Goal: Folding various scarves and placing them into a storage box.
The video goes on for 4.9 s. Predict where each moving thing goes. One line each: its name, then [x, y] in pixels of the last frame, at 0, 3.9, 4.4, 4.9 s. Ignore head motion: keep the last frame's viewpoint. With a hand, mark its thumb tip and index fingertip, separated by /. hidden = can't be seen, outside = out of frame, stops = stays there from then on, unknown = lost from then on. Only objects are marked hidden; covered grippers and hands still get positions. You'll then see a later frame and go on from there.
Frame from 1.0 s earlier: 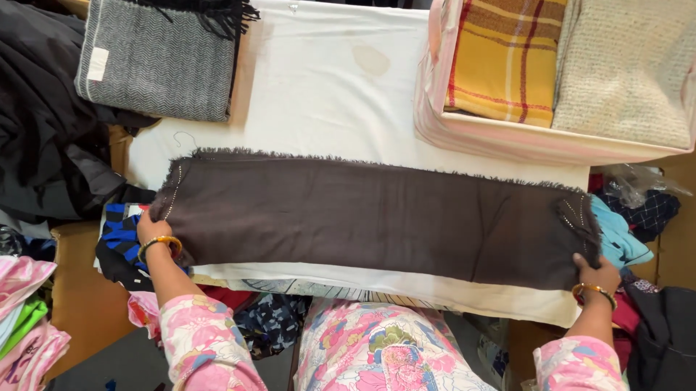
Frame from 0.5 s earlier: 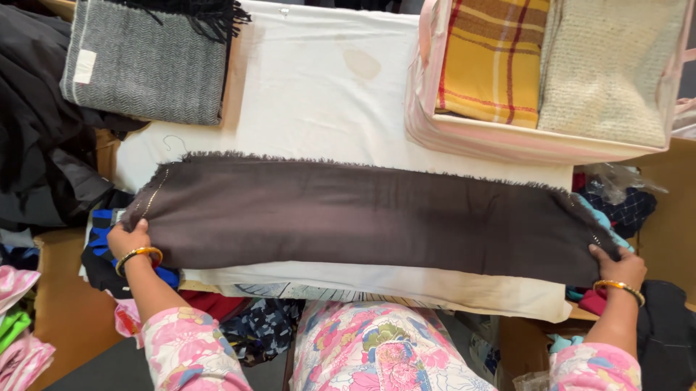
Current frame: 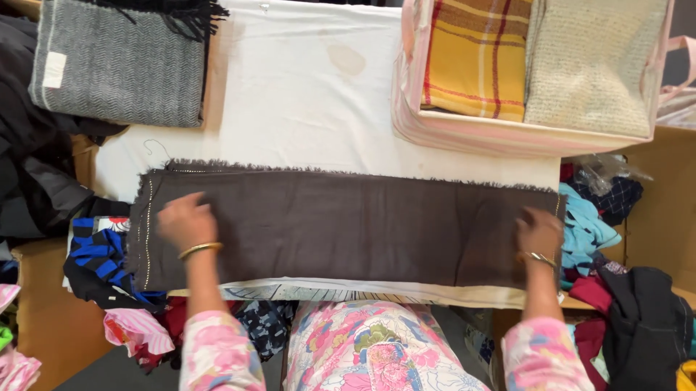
dark brown fringed scarf: [350, 230] [376, 121] [368, 274] [372, 224]
left hand: [204, 207]/[200, 197] outside outside [10, 97]/[20, 81]

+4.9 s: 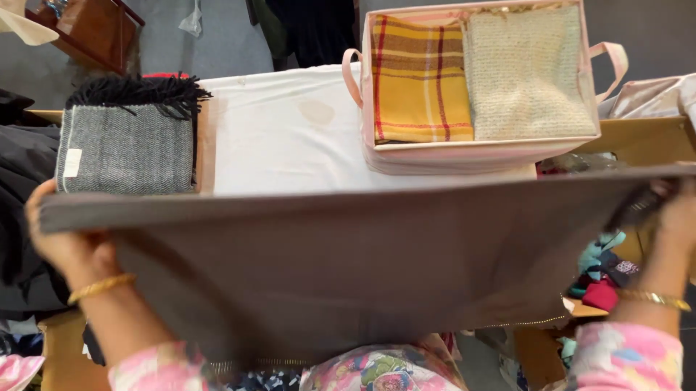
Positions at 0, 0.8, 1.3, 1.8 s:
left hand: [41, 203]/[49, 190] [127, 254]/[124, 250] [120, 302]/[127, 291] [154, 304]/[154, 293]

